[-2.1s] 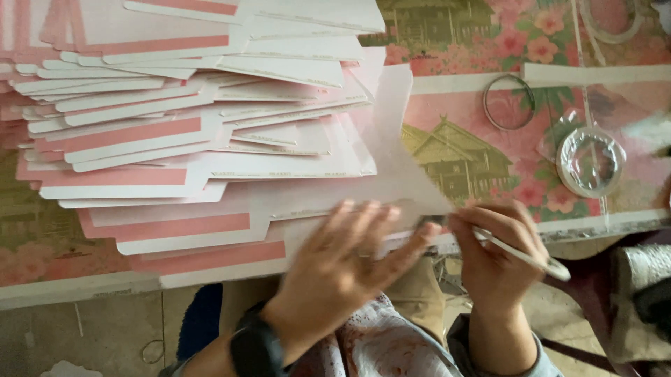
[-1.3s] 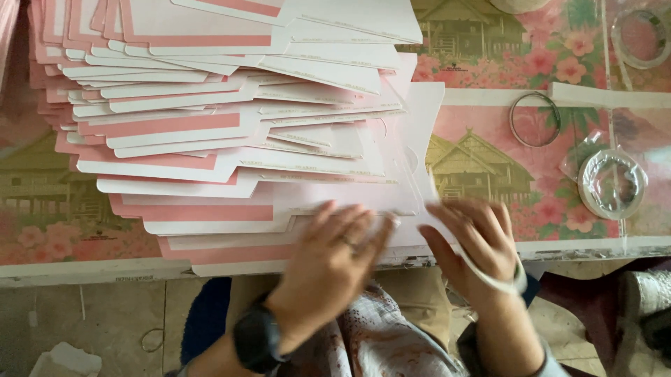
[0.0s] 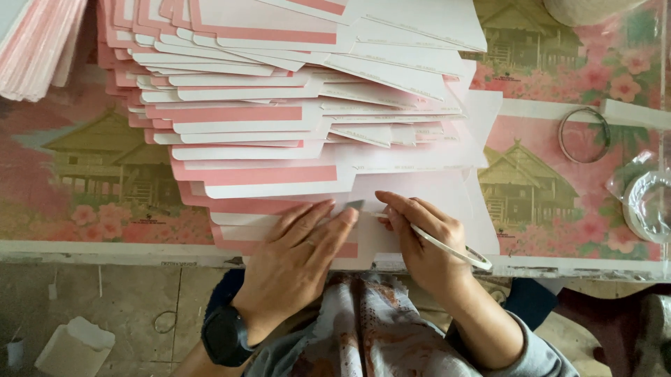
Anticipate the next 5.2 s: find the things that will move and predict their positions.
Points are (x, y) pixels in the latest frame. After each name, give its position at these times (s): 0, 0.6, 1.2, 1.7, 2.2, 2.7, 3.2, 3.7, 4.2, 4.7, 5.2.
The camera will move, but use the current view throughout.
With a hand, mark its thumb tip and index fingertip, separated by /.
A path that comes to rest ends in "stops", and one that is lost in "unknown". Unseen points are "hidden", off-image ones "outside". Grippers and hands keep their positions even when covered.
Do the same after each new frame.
thin white tape roll: (451, 247) (518, 258) (561, 325) (496, 289) (553, 285) (534, 275) (537, 311) (539, 292) (552, 282) (550, 293) (534, 348)
small cutter blade: (355, 206) (427, 192) (472, 230) (392, 245) (498, 246) (405, 168) (441, 220) (393, 249) (513, 248) (420, 186) (492, 250)
pink and white box blank: hidden hidden (356, 236) (356, 236) (369, 242) (336, 202) (332, 200) (325, 199) (325, 199) (316, 169) hidden
pink and white box blank: hidden hidden hidden hidden hidden hidden (331, 248) (331, 248) (369, 242) (323, 215) (317, 186)
left hand: (325, 241)/(346, 212) (408, 243)/(425, 204) (434, 257)/(464, 229) (369, 279)/(391, 254) (464, 280)/(498, 254) (372, 202)/(408, 183) (413, 256)/(434, 230) (368, 277)/(391, 255) (472, 284)/(512, 261) (367, 209)/(427, 200) (467, 272)/(495, 250)
right hand: (394, 212)/(384, 194) (471, 215)/(470, 208) (487, 281)/(485, 271) (446, 253)/(446, 237) (506, 242)/(503, 240) (518, 271)/(494, 226) (470, 275)/(464, 260) (484, 249)/(490, 234) (504, 243)/(502, 242) (527, 271)/(498, 232) (484, 304)/(484, 298)

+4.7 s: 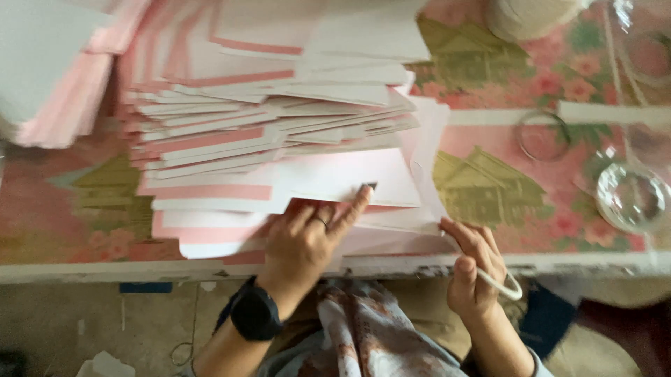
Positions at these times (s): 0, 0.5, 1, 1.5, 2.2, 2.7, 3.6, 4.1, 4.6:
thin white tape roll: (493, 274) (482, 329) (426, 272) (510, 270) (490, 257) (488, 287) (508, 270) (478, 256) (485, 305)
small cutter blade: (369, 187) (444, 241) (343, 245) (374, 240) (386, 192) (366, 208) (437, 236) (355, 168) (415, 232)
pink and white box blank: (283, 220) (278, 195) (278, 195) (278, 195) hidden hidden hidden hidden hidden
pink and white box blank: hidden (310, 233) (310, 233) (312, 236) (289, 205) (285, 203) (285, 203) hidden hidden
pink and white box blank: hidden hidden hidden hidden hidden (293, 249) (326, 245) (298, 211) (294, 213)
left hand: (329, 214)/(370, 197) (426, 266)/(444, 240) (321, 272)/(337, 250) (357, 267)/(374, 245) (353, 220)/(387, 198) (358, 252)/(361, 221) (413, 276)/(434, 245) (333, 206)/(357, 185) (388, 256)/(411, 228)
right hand: (466, 254)/(446, 223) (437, 291)/(437, 285) (380, 247)/(375, 228) (463, 234)/(465, 230) (471, 251)/(453, 216) (431, 264)/(424, 254) (466, 237)/(463, 233) (458, 247)/(446, 219) (422, 277)/(420, 278)

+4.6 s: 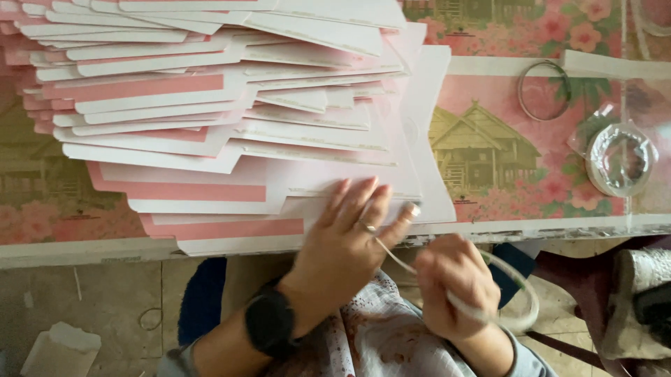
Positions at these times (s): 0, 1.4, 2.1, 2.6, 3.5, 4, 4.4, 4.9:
thin white tape roll: (493, 290) (492, 247) (489, 236) (488, 238) (412, 241) (402, 240) (415, 278) (410, 235)
small cutter blade: (413, 205) (356, 149) (355, 156) (318, 61) (297, 146) (255, 173) (298, 186) (277, 182)
pink and white box blank: (299, 218) (278, 188) (250, 149) (267, 150) (244, 126) stops
left hand: (381, 232)/(409, 201) (323, 178)/(348, 153) (343, 197)/(346, 160) (330, 153)/(318, 69) (277, 197)/(280, 155) (278, 235)/(252, 176) (303, 243)/(290, 182) (273, 224)/(276, 196)
right hand: (422, 258)/(419, 258) (456, 203)/(449, 196) (440, 199)/(434, 190) (441, 201)/(439, 188) (353, 206)/(339, 183) (339, 208)/(331, 196) (363, 265)/(341, 251) (359, 196)/(344, 183)

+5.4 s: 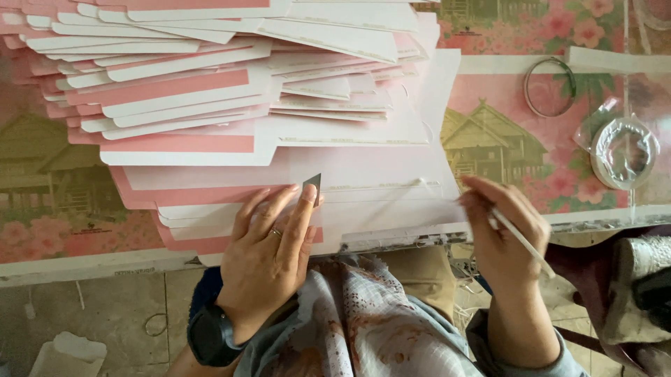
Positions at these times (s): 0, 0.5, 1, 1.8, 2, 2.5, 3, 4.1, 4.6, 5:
thin white tape roll: (521, 241) (424, 235) (452, 242) (498, 229) (501, 233) (533, 288) (465, 251) (501, 232) (506, 274) (448, 245)
small cutter blade: (312, 184) (311, 201) (300, 194) (312, 190) (418, 179) (445, 211) (351, 223) (385, 159) (407, 201) (349, 229)
pink and white box blank: hidden hidden hidden hidden hidden (319, 224) (319, 224) (289, 191) stops
left hand: (311, 226)/(312, 194) (300, 237)/(309, 209) (302, 227)/(300, 202) (320, 226)/(315, 199) (397, 226)/(413, 194) (421, 235)/(439, 207) (331, 255)/(352, 232) (350, 197)/(391, 169) (381, 230)/(404, 204) (324, 256)/(345, 234)
right hand: (466, 197)/(463, 181) (371, 198)/(356, 182) (397, 205)/(381, 187) (451, 185)/(449, 185) (453, 192)/(452, 186) (464, 261)/(459, 249) (415, 223)/(411, 204) (484, 222)/(456, 188) (441, 250)/(433, 235) (394, 225)/(387, 203)

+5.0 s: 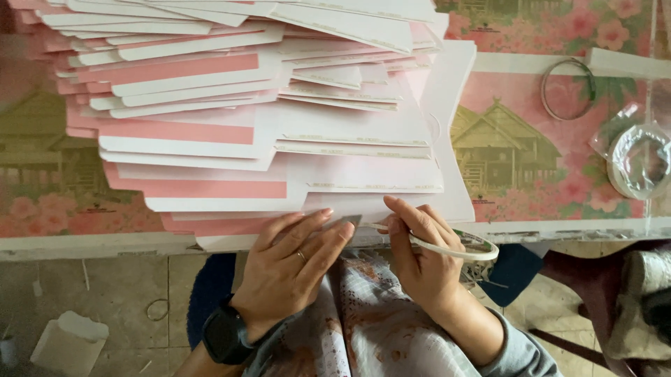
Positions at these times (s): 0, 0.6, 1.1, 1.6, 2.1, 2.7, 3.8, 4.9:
thin white tape roll: (453, 244) (527, 238) (505, 237) (506, 271) (507, 252) (538, 236) (479, 244) (568, 255)
small cutter blade: (351, 222) (478, 209) (391, 139) (415, 200) (342, 210) (502, 209) (344, 189) (478, 188)
pink and white box blank: (289, 178) (289, 178) (251, 134) hidden hidden hidden hidden hidden
pink and white box blank: (315, 212) (325, 213) (284, 179) (284, 180) (284, 181) (284, 181) hidden hidden
pink and white box blank: hidden hidden hidden (308, 215) (308, 215) (328, 214) (285, 176) (285, 176)
pink and white box blank: hidden hidden hidden hidden hidden hidden (308, 216) (324, 211)
left hand: (325, 249)/(347, 226) (444, 248)/(474, 219) (356, 180)/(389, 151) (383, 226)/(413, 197) (329, 241)/(343, 215) (455, 246)/(494, 218) (342, 231)/(347, 204) (423, 221)/(461, 198)
right hand: (398, 221)/(391, 198) (477, 204)/(473, 201) (489, 232)/(466, 190) (440, 240)/(432, 227) (447, 208)/(452, 196) (478, 200)/(469, 205) (421, 223)/(415, 207) (518, 200)/(522, 198)

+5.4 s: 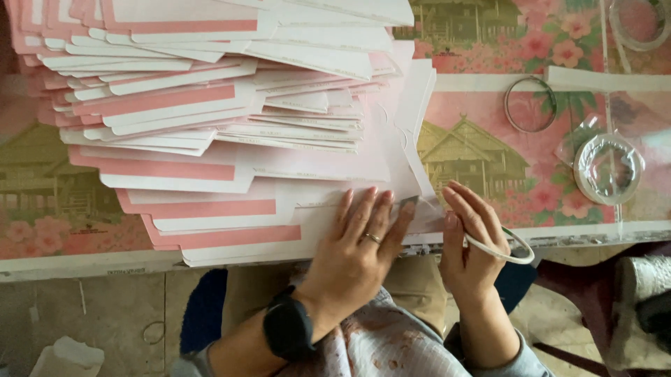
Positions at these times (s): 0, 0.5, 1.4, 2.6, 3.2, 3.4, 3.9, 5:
thin white tape roll: (498, 244) (439, 253) (491, 242) (470, 234) (462, 243) (431, 236) (495, 226) (495, 261)
small cutter blade: (410, 202) (326, 197) (355, 221) (347, 161) (325, 197) (315, 223) (332, 208) (390, 204)
pink and white box blank: (302, 225) (302, 225) (305, 224) (263, 180) (255, 179) (255, 179) (255, 179) hidden
pink and white box blank: hidden hidden hidden hidden (290, 215) (290, 215) (293, 217) (260, 189)
left hand: (396, 238)/(409, 202) (320, 238)/(330, 208) (341, 246)/(355, 226) (317, 200)/(344, 169) (317, 234)/(327, 206) (300, 248)/(316, 227) (332, 245)/(334, 215) (390, 251)/(395, 205)
right hand: (458, 214)/(449, 191) (387, 234)/(377, 218) (445, 207)/(446, 205) (447, 225)/(425, 193) (409, 222)/(401, 209) (377, 214)/(367, 203) (445, 201)/(454, 194) (445, 230)/(448, 217)

